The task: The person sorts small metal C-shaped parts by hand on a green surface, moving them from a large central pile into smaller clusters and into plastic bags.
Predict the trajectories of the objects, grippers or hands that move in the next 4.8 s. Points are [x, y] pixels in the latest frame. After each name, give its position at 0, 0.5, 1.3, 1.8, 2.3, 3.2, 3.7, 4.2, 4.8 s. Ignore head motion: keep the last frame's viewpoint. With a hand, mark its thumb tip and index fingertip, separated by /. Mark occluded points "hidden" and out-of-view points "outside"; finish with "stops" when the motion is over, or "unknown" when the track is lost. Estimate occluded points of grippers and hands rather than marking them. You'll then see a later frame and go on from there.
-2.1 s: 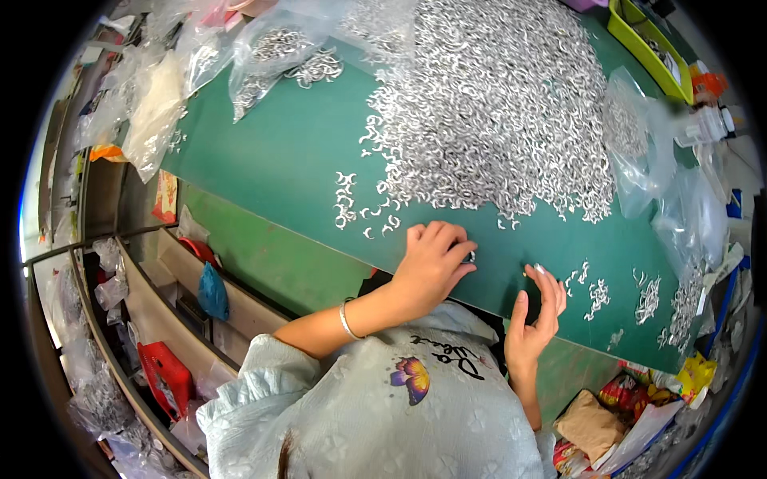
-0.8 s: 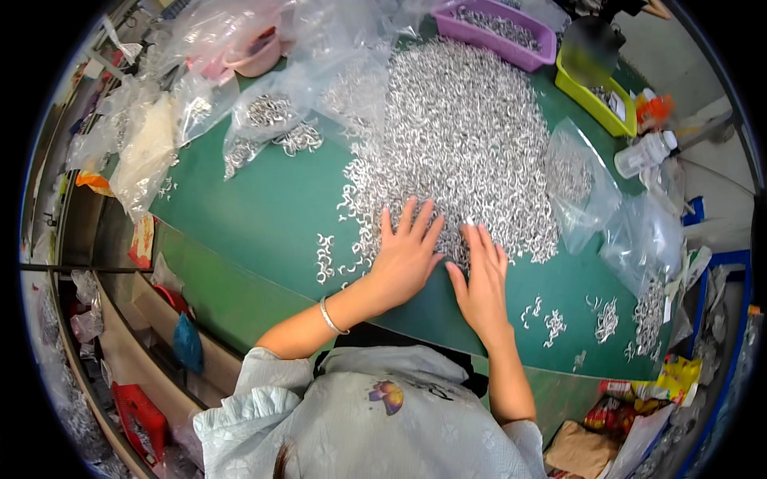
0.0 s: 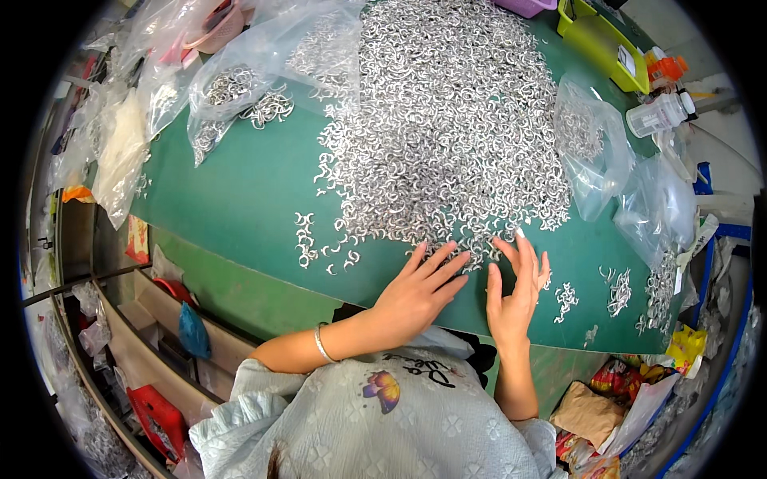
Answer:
small metal C-shaped part: hidden hidden hidden hidden hidden [475, 270] [476, 276] [475, 278] [486, 297]
small metal C-shaped part: hidden hidden hidden hidden hidden [489, 270] [485, 276] [480, 280] [494, 297]
left hand: [443, 301]/[464, 275] [442, 289]/[454, 271] [478, 279]/[484, 258] [300, 101]/[303, 91] [427, 253]/[432, 242] [435, 266]/[448, 251] [467, 282]/[473, 271] [466, 280]/[475, 271] [483, 304]/[490, 295]
right hand: [490, 265]/[506, 238] [485, 271]/[499, 243] [505, 291]/[513, 271] [507, 285]/[509, 266] [500, 289]/[504, 271] [507, 290]/[520, 265] [492, 292]/[505, 268] [485, 286]/[497, 267] [491, 300]/[517, 281]

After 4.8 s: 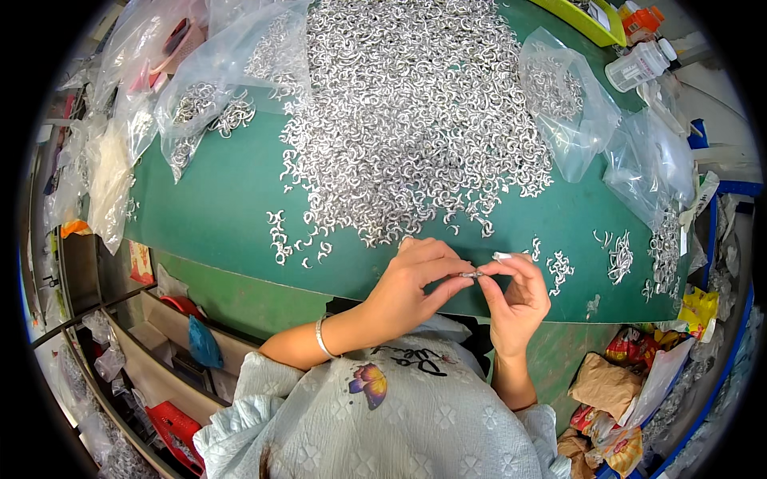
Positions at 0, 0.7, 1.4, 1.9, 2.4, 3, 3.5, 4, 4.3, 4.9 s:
small metal C-shaped part: [465, 275] [461, 274] [461, 262] [527, 265] hidden hidden hidden hidden hidden hidden
small metal C-shaped part: [476, 274] [481, 274] [569, 287] [545, 276] [545, 277] [549, 275] [546, 277] [549, 275] stops
small cluster of metal C-shaped parts: [535, 249] [535, 249] [535, 249] [535, 249] [532, 257] [534, 259] [539, 267] [547, 260] stops
left hand: [464, 283]/[470, 273] [450, 280]/[461, 273] [449, 265]/[459, 258] [518, 270]/[525, 263] [511, 254]/[519, 247] [506, 249]/[523, 239] [511, 270]/[538, 256] [515, 285]/[544, 270] [504, 292]/[540, 276] [510, 292]/[540, 257]
right hand: [474, 278]/[499, 255] [480, 277]/[497, 265] [570, 288]/[580, 284] [542, 281]/[554, 274] [543, 281]/[555, 276] [548, 279]/[557, 276] [546, 281]/[552, 279] [545, 279]/[553, 277] [544, 279]/[552, 278] [551, 280]/[560, 277]

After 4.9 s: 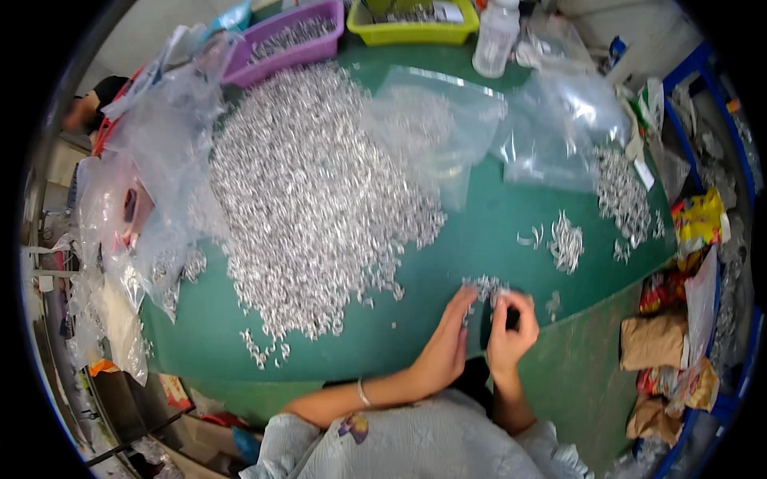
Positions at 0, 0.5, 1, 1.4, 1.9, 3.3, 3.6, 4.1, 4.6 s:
small metal C-shaped part: [497, 296] [501, 296] [501, 298] [502, 297] [505, 297] [506, 294] [503, 293] [504, 298] [445, 313]
small cluster of metal C-shaped parts: [470, 297] [469, 299] [470, 301] [474, 295] [487, 293] hidden hidden hidden hidden
left hand: [457, 331]/[468, 290] [458, 322]/[455, 272] [460, 349]/[448, 297] [471, 317]/[447, 263] [472, 307]/[462, 250] [458, 341]/[465, 334] [378, 219]/[391, 217] [386, 186]/[399, 173] [416, 328]/[426, 305]
right hand: [498, 301]/[503, 296] [504, 298]/[506, 294] [502, 302]/[509, 296] [503, 301]/[510, 296] [505, 299]/[512, 295] [505, 299]/[509, 295] [502, 297]/[506, 293] [504, 302]/[506, 297] [444, 312]/[449, 307]

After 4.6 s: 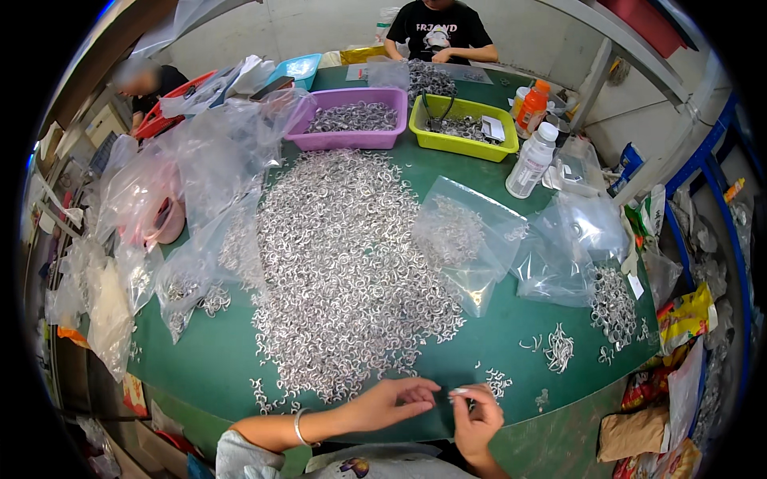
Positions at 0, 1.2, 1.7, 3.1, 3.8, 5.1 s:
small metal C-shaped part: [453, 396] [420, 383] stops
left hand: [426, 406]/[436, 388] [416, 393]/[422, 390] [416, 394]/[421, 390] [412, 387]/[418, 381] [414, 391]/[418, 387] [413, 390]/[416, 380]
right hand: [452, 396]/[458, 392] [419, 383]/[424, 374] [417, 385]/[423, 375] stops

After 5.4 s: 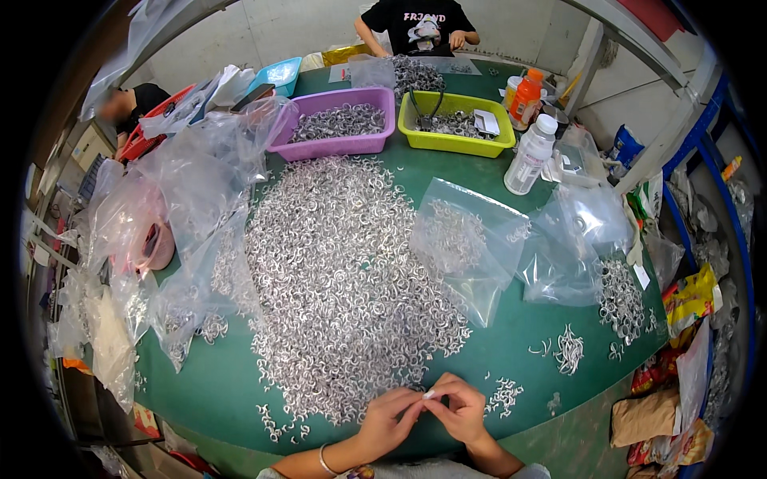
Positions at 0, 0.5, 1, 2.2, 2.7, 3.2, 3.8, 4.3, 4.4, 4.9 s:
small metal C-shaped part: [423, 399] [429, 407] [428, 428] [428, 423] [424, 412] [421, 391] [410, 376] stops
left hand: [420, 405]/[424, 397] [424, 412]/[429, 404] [422, 430]/[425, 425] [424, 427]/[425, 421] [420, 415]/[422, 409] [416, 396]/[420, 388] [409, 383]/[409, 376] stops
right hand: [421, 403]/[426, 394] [426, 411]/[434, 403] [428, 431]/[436, 425] [430, 425]/[434, 421] [426, 416]/[430, 411] [423, 394]/[428, 388] [413, 387]/[415, 371] [411, 386]/[417, 371] [410, 387]/[415, 372] [417, 381]/[419, 373]

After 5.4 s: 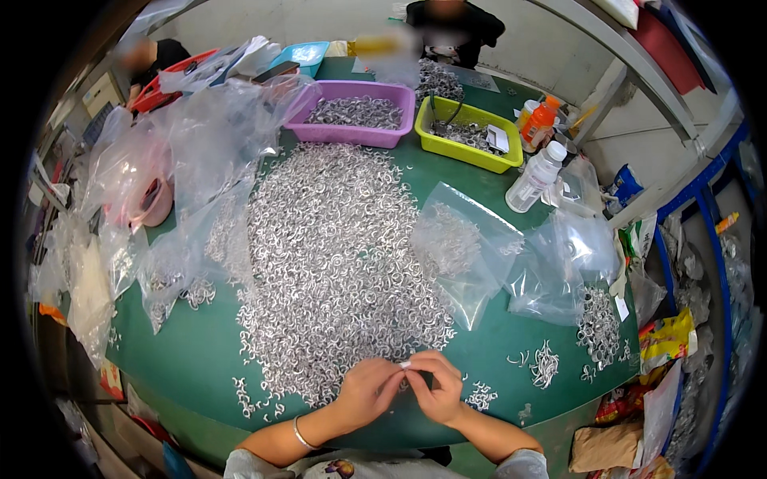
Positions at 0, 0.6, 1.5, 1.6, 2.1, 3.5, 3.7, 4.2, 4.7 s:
small metal C-shaped part: [404, 369] [412, 353] [407, 406] [406, 407] [373, 412] hidden hidden hidden hidden
left hand: [398, 376]/[400, 371] [406, 364]/[408, 358] [400, 418]/[398, 415] [400, 420]/[397, 416] [364, 422]/[364, 419] [284, 403]/[266, 394] [280, 405]/[266, 395] [277, 405]/[265, 398] [276, 403]/[265, 391]
right hand: [406, 371]/[408, 364] [412, 357]/[414, 348] [407, 408]/[410, 400] [407, 409]/[411, 400] [379, 413]/[380, 402] [314, 404]/[300, 382] [310, 405]/[298, 383] [294, 408]/[279, 392] [308, 402]/[298, 376]

